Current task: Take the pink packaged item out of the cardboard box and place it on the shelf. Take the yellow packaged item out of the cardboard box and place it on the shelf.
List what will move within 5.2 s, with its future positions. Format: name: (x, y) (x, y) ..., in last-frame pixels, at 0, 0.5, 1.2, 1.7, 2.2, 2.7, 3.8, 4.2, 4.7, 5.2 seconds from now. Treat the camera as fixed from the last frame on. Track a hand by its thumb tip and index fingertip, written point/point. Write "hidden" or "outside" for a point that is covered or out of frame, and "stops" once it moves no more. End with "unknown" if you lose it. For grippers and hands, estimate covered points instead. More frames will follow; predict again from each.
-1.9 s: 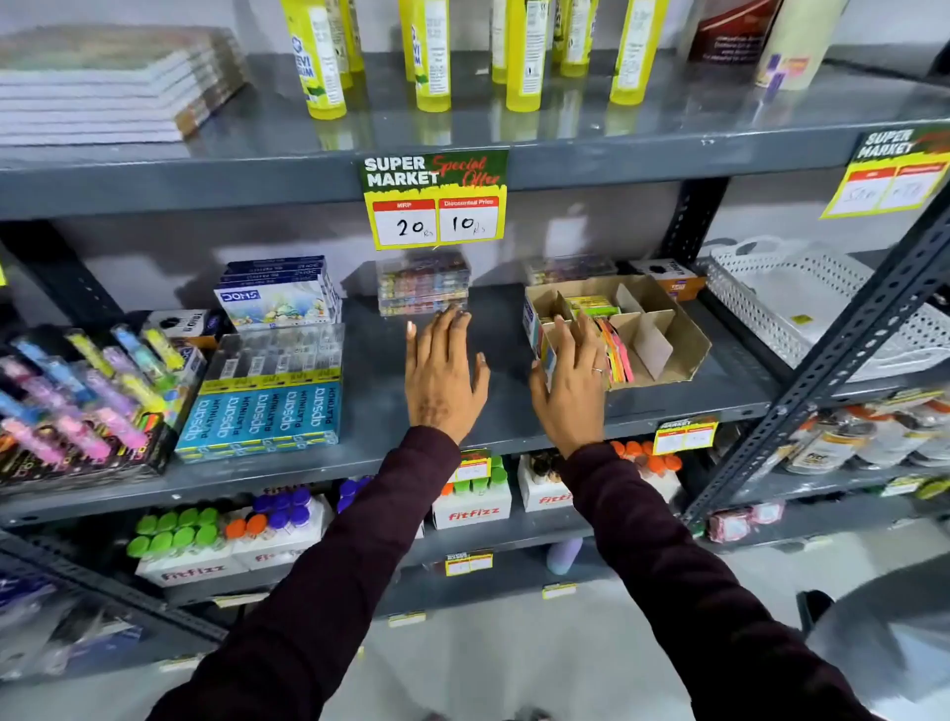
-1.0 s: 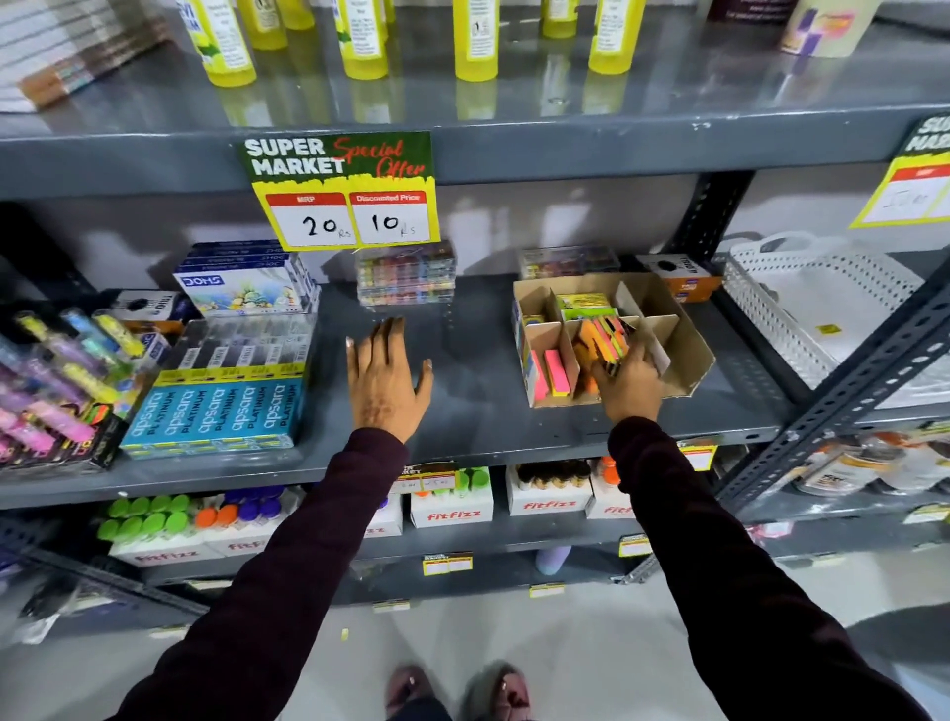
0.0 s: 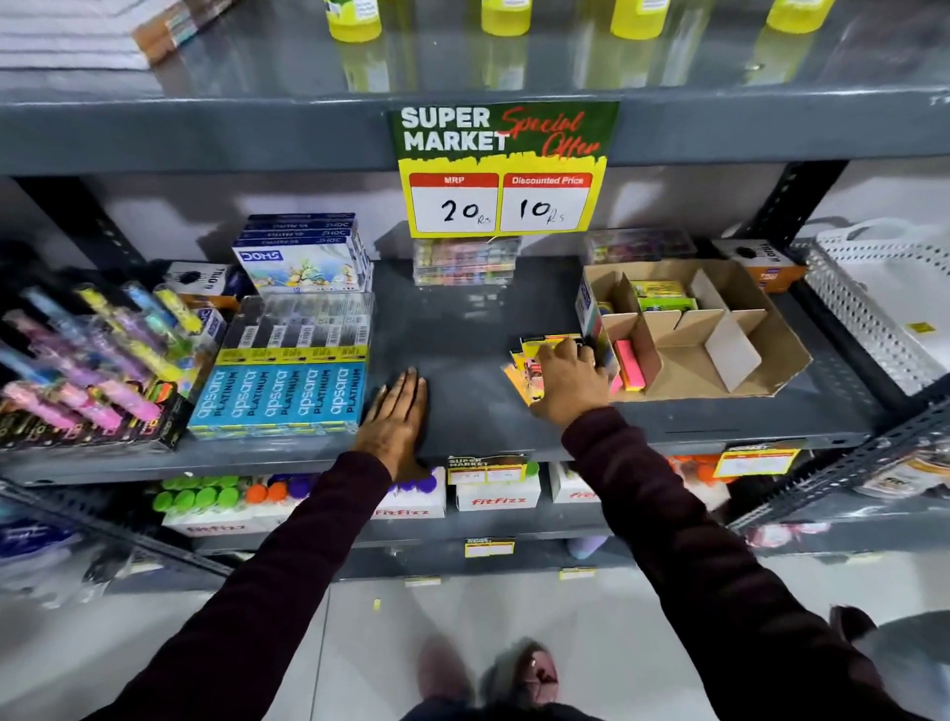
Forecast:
pink sticky note packs: hidden hidden (453, 296) (452, 324) stops
yellow sticky note packs: hidden hidden hidden hidden hidden hidden (456, 360) (465, 379) stops
bunch of mixed-color sticky note packs: (534, 367) (533, 367) (565, 357) (565, 357) (524, 362) (513, 347) (513, 347) (513, 347) (513, 347) (519, 364)
right hand: (536, 391)/(551, 357) (544, 360)/(569, 322) (476, 312)/(470, 300) (459, 322)/(482, 312) (534, 367)/(566, 321) (528, 308)/(520, 304) (497, 376)/(465, 360) (481, 394)/(474, 366) (462, 405)/(465, 356) (525, 385)/(567, 348)

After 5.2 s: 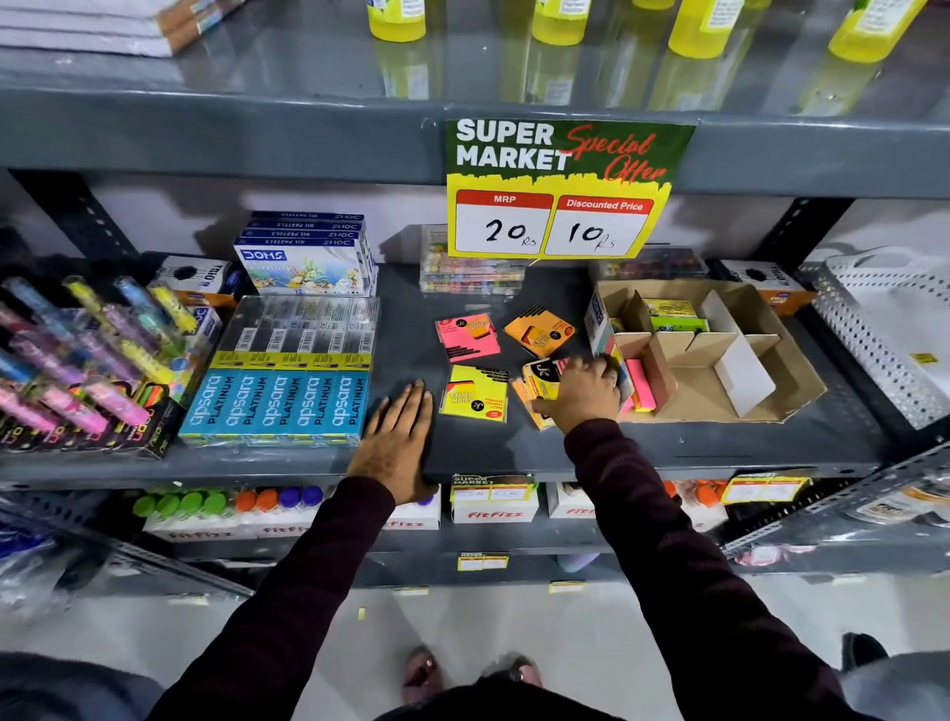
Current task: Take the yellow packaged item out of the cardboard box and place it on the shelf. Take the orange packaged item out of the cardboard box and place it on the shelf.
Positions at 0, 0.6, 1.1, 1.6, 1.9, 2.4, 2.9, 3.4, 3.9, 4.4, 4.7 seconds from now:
bunch of mixed-color sticky note packs: (543, 388) (535, 395) (573, 379) (573, 379) (540, 395) (549, 387) (549, 387) (545, 388) (551, 320) hidden hidden
right hand: (535, 401)/(579, 365) (526, 399)/(572, 374) (490, 324)/(465, 299) (508, 345)/(509, 325) (536, 400)/(564, 379) (516, 350)/(505, 329) (502, 392)/(504, 377) (551, 392)/(570, 376) (567, 327)/(564, 330) (528, 335)/(539, 326) (517, 351)/(547, 325)

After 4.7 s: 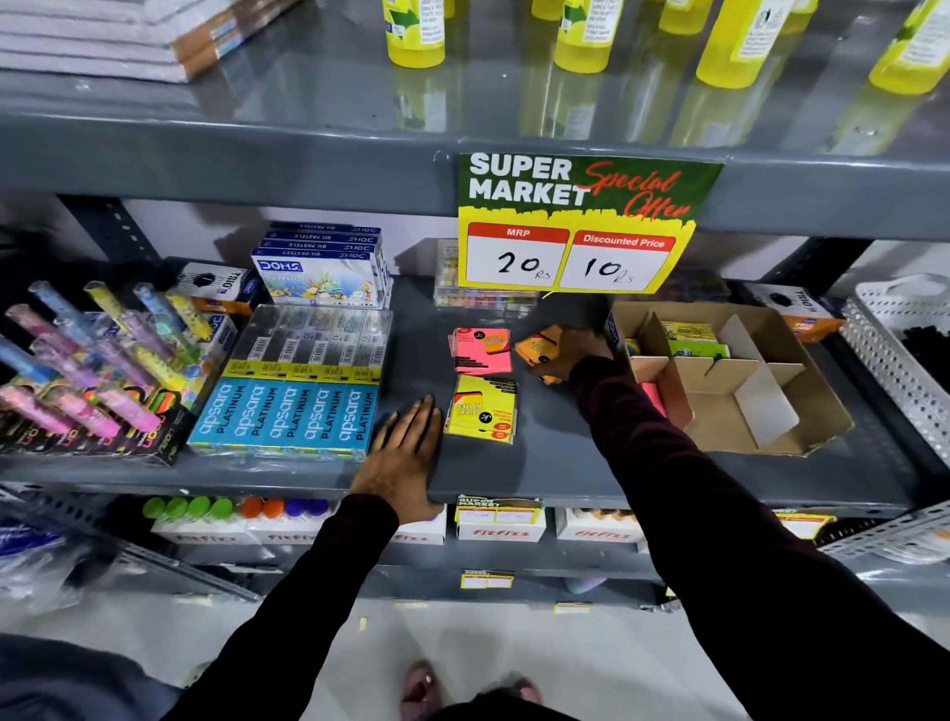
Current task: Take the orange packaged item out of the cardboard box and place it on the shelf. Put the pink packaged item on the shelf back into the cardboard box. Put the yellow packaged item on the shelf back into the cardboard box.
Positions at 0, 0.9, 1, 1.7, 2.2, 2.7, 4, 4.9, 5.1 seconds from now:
pink sticky note packs: (481, 349) (481, 349) (481, 349) (481, 349) (481, 349) (481, 349) (481, 349) (493, 371) (494, 374)
yellow sticky note packs: (482, 409) (482, 409) (482, 409) (482, 409) (477, 406) (507, 407) (708, 420) stops
orange sticky note packs: (542, 351) (714, 391) (707, 395) (708, 419) (708, 419) (708, 419) hidden hidden hidden
right hand: (529, 370)/(562, 344) (685, 400)/(719, 400) (686, 403)/(722, 404) (607, 379)/(623, 363) (471, 451)/(501, 377) (513, 442)/(547, 397) (576, 351)/(594, 356) (484, 405)/(524, 371) (488, 404)/(518, 373)

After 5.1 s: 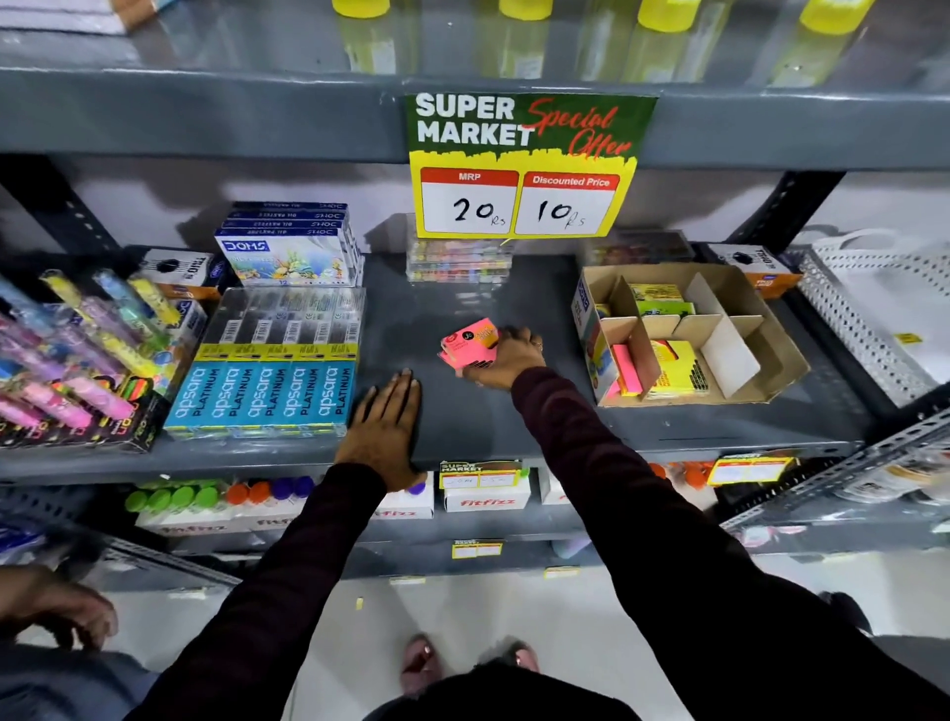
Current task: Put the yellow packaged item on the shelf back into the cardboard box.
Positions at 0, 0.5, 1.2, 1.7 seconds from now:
pink sticky note packs: (469, 343) (479, 349) (678, 344) (682, 356)
right hand: (464, 373)/(493, 341) (476, 378)/(504, 344) (659, 358)/(693, 355) (663, 364)/(694, 348)

